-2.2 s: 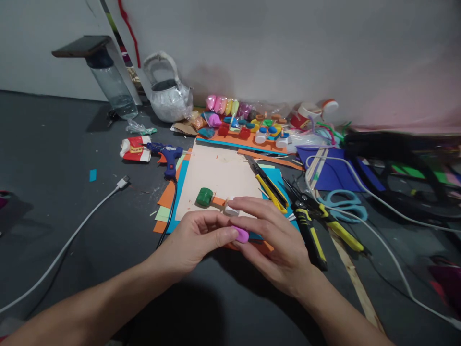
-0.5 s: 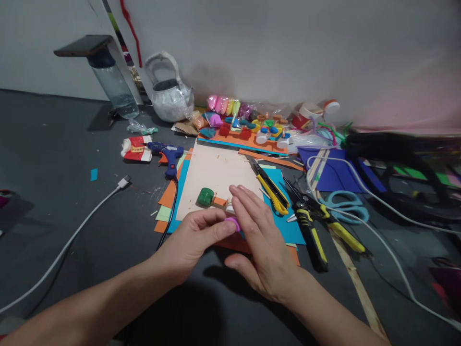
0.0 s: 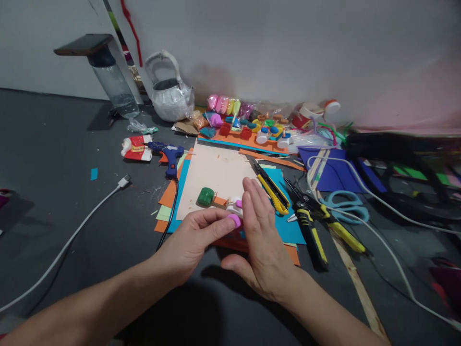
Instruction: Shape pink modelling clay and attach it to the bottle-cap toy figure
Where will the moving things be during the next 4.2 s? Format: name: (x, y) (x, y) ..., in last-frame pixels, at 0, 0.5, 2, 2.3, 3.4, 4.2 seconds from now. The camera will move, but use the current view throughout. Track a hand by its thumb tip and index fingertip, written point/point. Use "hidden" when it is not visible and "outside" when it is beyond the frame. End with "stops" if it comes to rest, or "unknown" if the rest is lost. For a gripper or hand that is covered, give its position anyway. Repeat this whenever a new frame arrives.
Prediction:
flat oval of pink clay: (235, 220) (235, 220) (239, 229) (238, 228) (241, 229) (243, 232)
left hand: (239, 219)/(244, 223) (239, 219)/(245, 228) (247, 229)/(252, 230) (245, 229)/(249, 233) (246, 225)/(245, 238) (238, 220)/(246, 235)
right hand: (219, 267)/(243, 193) (214, 262)/(244, 193) (256, 269)/(230, 220) (263, 261)/(232, 217) (235, 245)/(229, 212) (237, 240)/(235, 223)

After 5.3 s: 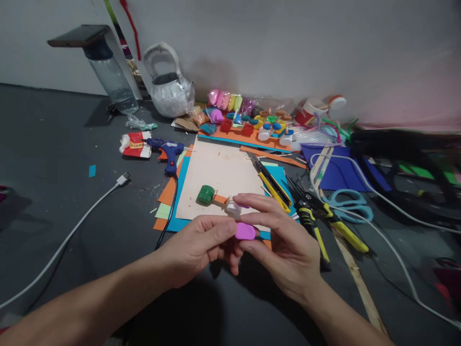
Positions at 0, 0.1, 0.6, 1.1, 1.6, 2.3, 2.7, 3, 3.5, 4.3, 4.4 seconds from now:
left hand: (243, 219)/(249, 249) (244, 219)/(249, 249) (245, 223)/(253, 250) (244, 224)/(256, 238) (245, 226)/(258, 241) (241, 226)/(258, 244) (243, 222)/(251, 229) (247, 223)/(240, 231) (243, 222)/(239, 225) (244, 236)/(243, 228) (245, 237)/(245, 229)

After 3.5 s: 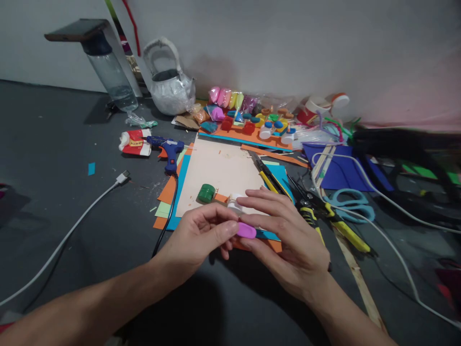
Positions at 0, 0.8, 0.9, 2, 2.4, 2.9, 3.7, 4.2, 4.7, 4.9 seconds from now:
flat oval of pink clay: (246, 231) (251, 233) (251, 233) (251, 233) (250, 232) (249, 231) (247, 232) (256, 214) (235, 196) (231, 196)
left hand: (245, 221)/(240, 224) (245, 235)/(244, 227) (246, 237)/(246, 228) (240, 235)/(250, 228) (243, 227)/(243, 223) (252, 238)/(244, 224) (249, 236)/(242, 226) (237, 220)/(233, 207) (214, 205)/(214, 174) (212, 202)/(216, 177)
right hand: (242, 234)/(238, 221) (244, 241)/(240, 225) (244, 240)/(240, 224) (246, 241)/(241, 225) (243, 240)/(241, 224) (244, 240)/(241, 222) (246, 243)/(241, 221) (254, 217)/(251, 206) (235, 198)/(234, 191) (230, 199)/(229, 192)

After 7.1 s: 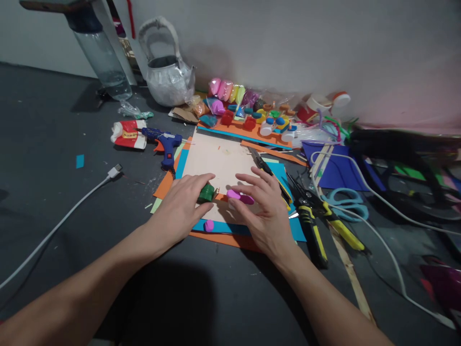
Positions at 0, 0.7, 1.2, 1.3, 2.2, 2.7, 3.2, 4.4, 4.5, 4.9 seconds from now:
flat oval of pink clay: (233, 194) (234, 195) (234, 195) (235, 195) (235, 195) (237, 195) (237, 195) (240, 201) stops
left hand: (211, 200)/(215, 177) (211, 200)/(215, 178) (211, 200)/(215, 179) (212, 201)/(216, 179) (212, 200)/(218, 181) (212, 203)/(216, 179) (226, 205)/(227, 187) (226, 201)/(227, 185) (222, 203)/(223, 179) (208, 203)/(214, 194)
right hand: (231, 196)/(230, 191) (232, 199)/(230, 193) (231, 200)/(230, 190) (233, 201)/(233, 185) (233, 197)/(228, 191) (255, 191)/(250, 182) (253, 196)/(250, 187) (239, 196)/(237, 182) (252, 191)/(250, 178) (241, 204)/(243, 190)

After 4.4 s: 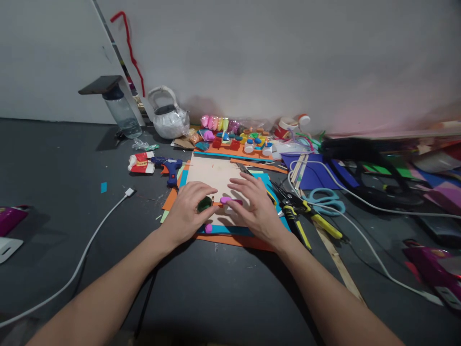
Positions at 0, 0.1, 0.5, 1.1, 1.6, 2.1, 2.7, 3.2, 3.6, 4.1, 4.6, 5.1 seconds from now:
flat oval of pink clay: (225, 200) (226, 199) (226, 199) (226, 199) (220, 183) (207, 163) (220, 183) stops
green and white bottle-cap toy figure: (217, 204) (217, 204) (217, 204) (219, 202) (212, 188) (203, 174) (213, 190) stops
left hand: (218, 205)/(218, 192) (215, 207)/(214, 189) (206, 210)/(210, 202) (200, 189)/(202, 184) (203, 196)/(203, 188) (196, 183)/(193, 174) (203, 193)/(199, 183) (199, 191)/(208, 185) (197, 186)/(202, 183) stops
right hand: (228, 200)/(226, 190) (237, 195)/(235, 186) (233, 209)/(233, 197) (252, 192)/(248, 191) (256, 189)/(252, 191) (234, 222)/(237, 227) (261, 194)/(259, 199) (261, 191)/(258, 194) (310, 180)/(306, 180) (292, 176)/(296, 172) unknown

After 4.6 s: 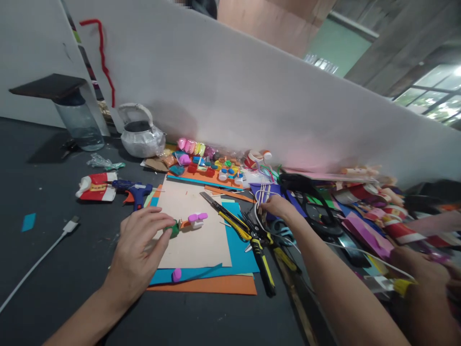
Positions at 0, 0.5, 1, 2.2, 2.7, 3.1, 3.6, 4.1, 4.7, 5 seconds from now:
yellow and black snips: (265, 242) (265, 242) hidden (270, 252) (215, 268) (214, 274) (214, 273) (223, 268) (218, 276) (221, 277)
thin wooden stick: hidden hidden hidden (179, 249) (182, 256) (182, 251) (183, 250) (184, 248) (187, 258) (187, 261)
left hand: (168, 229)/(175, 226) (168, 230)/(175, 227) (176, 242)/(185, 222) (172, 255)/(186, 246) (174, 258)/(187, 257) (176, 253)/(187, 257) (174, 249)/(184, 260) (178, 251)/(190, 251) (184, 261)/(189, 279) (186, 260)/(194, 279)

